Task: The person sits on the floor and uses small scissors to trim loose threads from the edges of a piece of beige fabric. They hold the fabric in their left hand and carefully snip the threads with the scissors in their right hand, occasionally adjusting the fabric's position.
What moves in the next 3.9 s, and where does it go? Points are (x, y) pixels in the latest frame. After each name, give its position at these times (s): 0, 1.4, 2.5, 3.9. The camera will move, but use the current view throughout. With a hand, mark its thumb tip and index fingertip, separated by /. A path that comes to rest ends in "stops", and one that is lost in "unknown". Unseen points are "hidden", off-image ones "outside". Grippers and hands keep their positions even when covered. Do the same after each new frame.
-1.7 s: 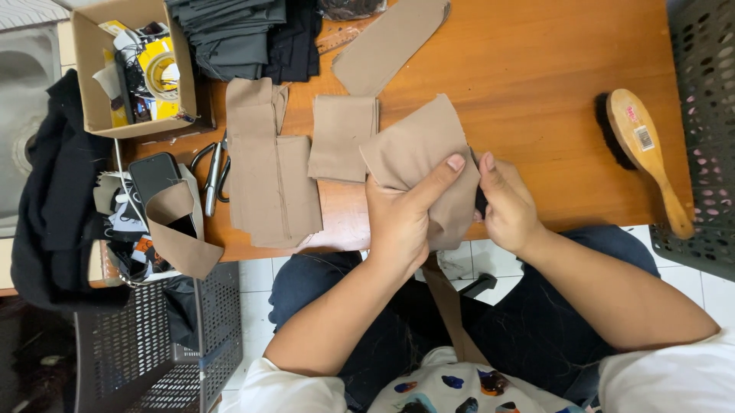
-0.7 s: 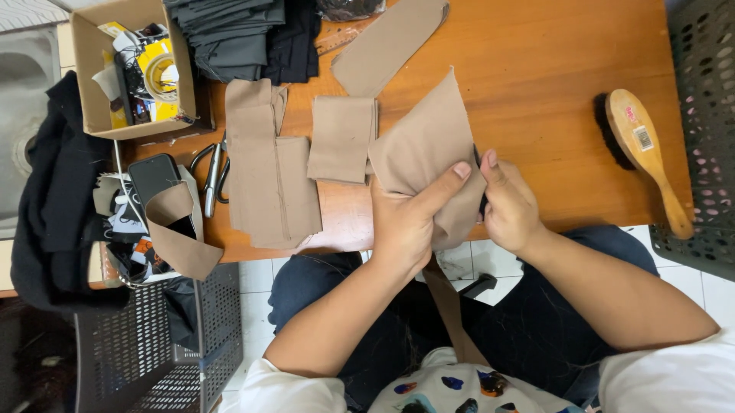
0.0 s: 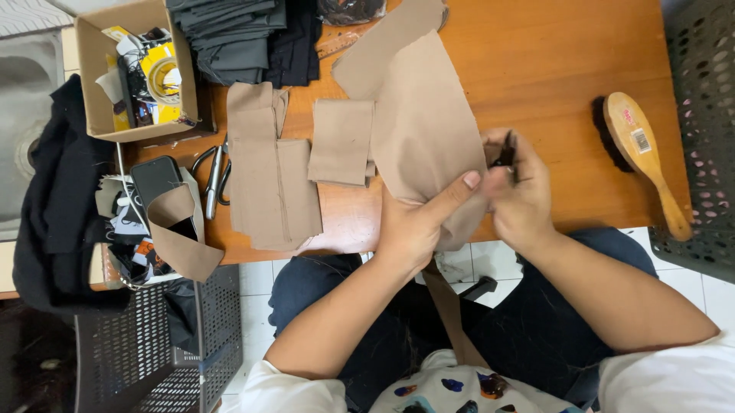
beige fabric piece: (430, 138) (432, 139) (447, 148) (448, 149)
small black thread snips: (506, 155) (541, 122) (546, 117) (530, 131)
left hand: (488, 176)/(456, 135) (422, 147)/(434, 130) (440, 161)/(452, 130) (429, 148)/(442, 127)
right hand: (486, 157)/(476, 142) (492, 125)/(498, 124) (502, 119)/(497, 118) (484, 145)/(495, 140)

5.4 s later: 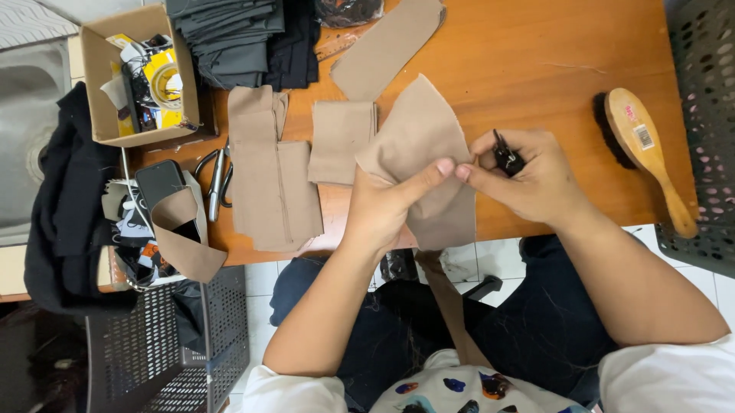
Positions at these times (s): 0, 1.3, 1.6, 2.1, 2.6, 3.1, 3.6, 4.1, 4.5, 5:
beige fabric piece: (427, 155) (408, 157) (398, 150) (402, 153) (406, 158) (407, 161) (410, 160) (411, 157) (405, 144) (403, 146)
small black thread snips: (506, 156) (461, 168) (454, 176) (454, 184) (453, 185) (453, 185) (455, 188) (457, 186) (468, 165) (466, 179)
left hand: (462, 160)/(435, 113) (399, 126)/(395, 112) (441, 149)/(406, 121) (439, 157)/(406, 133) (448, 162)/(411, 139) (452, 164)/(420, 145) (454, 162)/(420, 138) (460, 160)/(418, 130) (458, 162)/(409, 125) (453, 161)/(412, 128)
right hand: (460, 171)/(473, 164) (475, 145)/(460, 182) (461, 148)/(459, 192) (462, 155)/(460, 199) (462, 157)/(455, 198) (462, 160)/(451, 196) (465, 161)/(451, 196) (462, 159)/(451, 196) (487, 141)/(454, 165) (475, 162)/(452, 183)

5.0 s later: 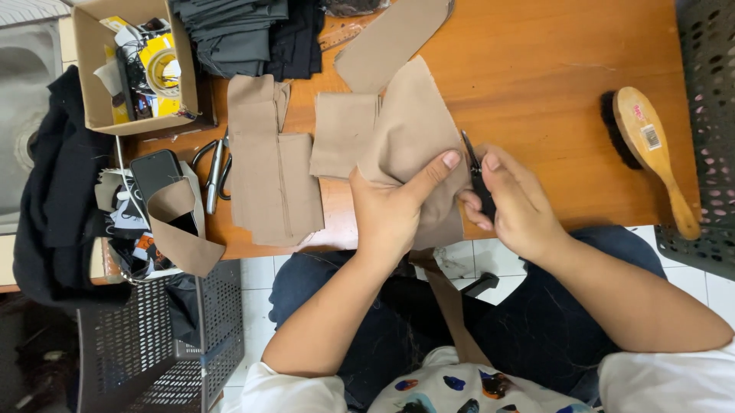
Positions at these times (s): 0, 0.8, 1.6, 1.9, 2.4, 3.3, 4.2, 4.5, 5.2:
beige fabric piece: (415, 140) (410, 143) (413, 149) (414, 151) (419, 151) (420, 146) (422, 145) (425, 148) (426, 154)
left hand: (468, 157)/(423, 122) (458, 152)/(424, 125) (466, 161)/(415, 124) (466, 162)/(417, 127) (470, 162)/(425, 128) (472, 158)/(431, 128) (469, 151)/(448, 140) (470, 146)/(451, 145) (462, 145)/(451, 154)
right hand: (488, 159)/(463, 180) (482, 160)/(457, 194) (481, 163)/(461, 200) (480, 163)/(462, 201) (482, 161)/(461, 202) stops

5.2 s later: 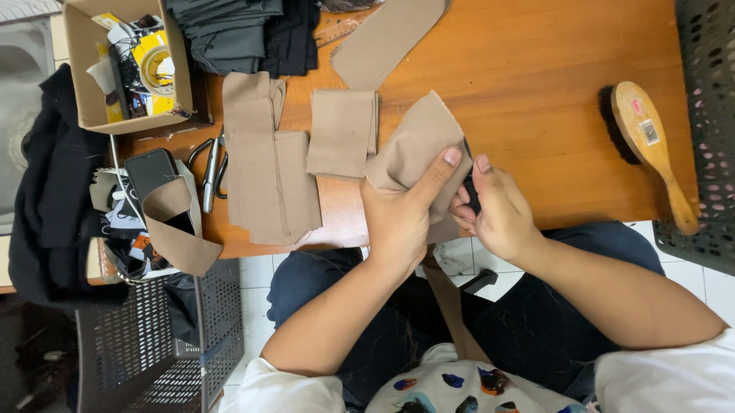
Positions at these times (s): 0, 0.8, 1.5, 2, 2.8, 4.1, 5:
left hand: (457, 142)/(446, 151) (471, 145)/(459, 165) (465, 150)/(455, 165) (464, 153)/(445, 151) (471, 153)/(457, 153) (468, 150)/(462, 167) (473, 156)/(466, 157)

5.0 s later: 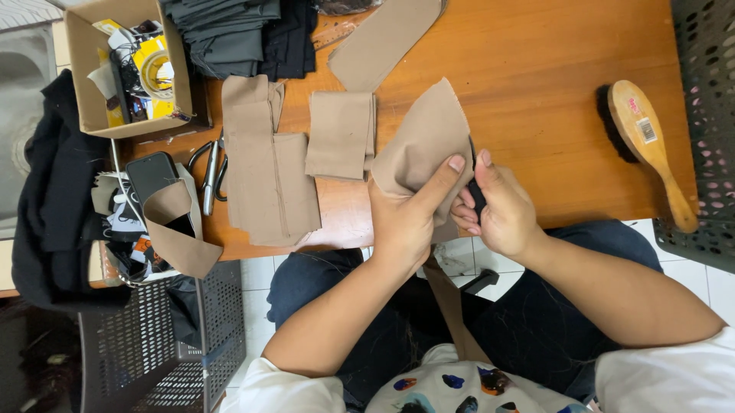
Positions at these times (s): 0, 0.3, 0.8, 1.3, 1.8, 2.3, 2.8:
left hand: (466, 156)/(460, 157) (473, 160)/(467, 162) (462, 150)/(454, 150) (472, 161)/(461, 152) (477, 166)/(469, 160) (476, 170)/(472, 171) (477, 174)/(477, 177)

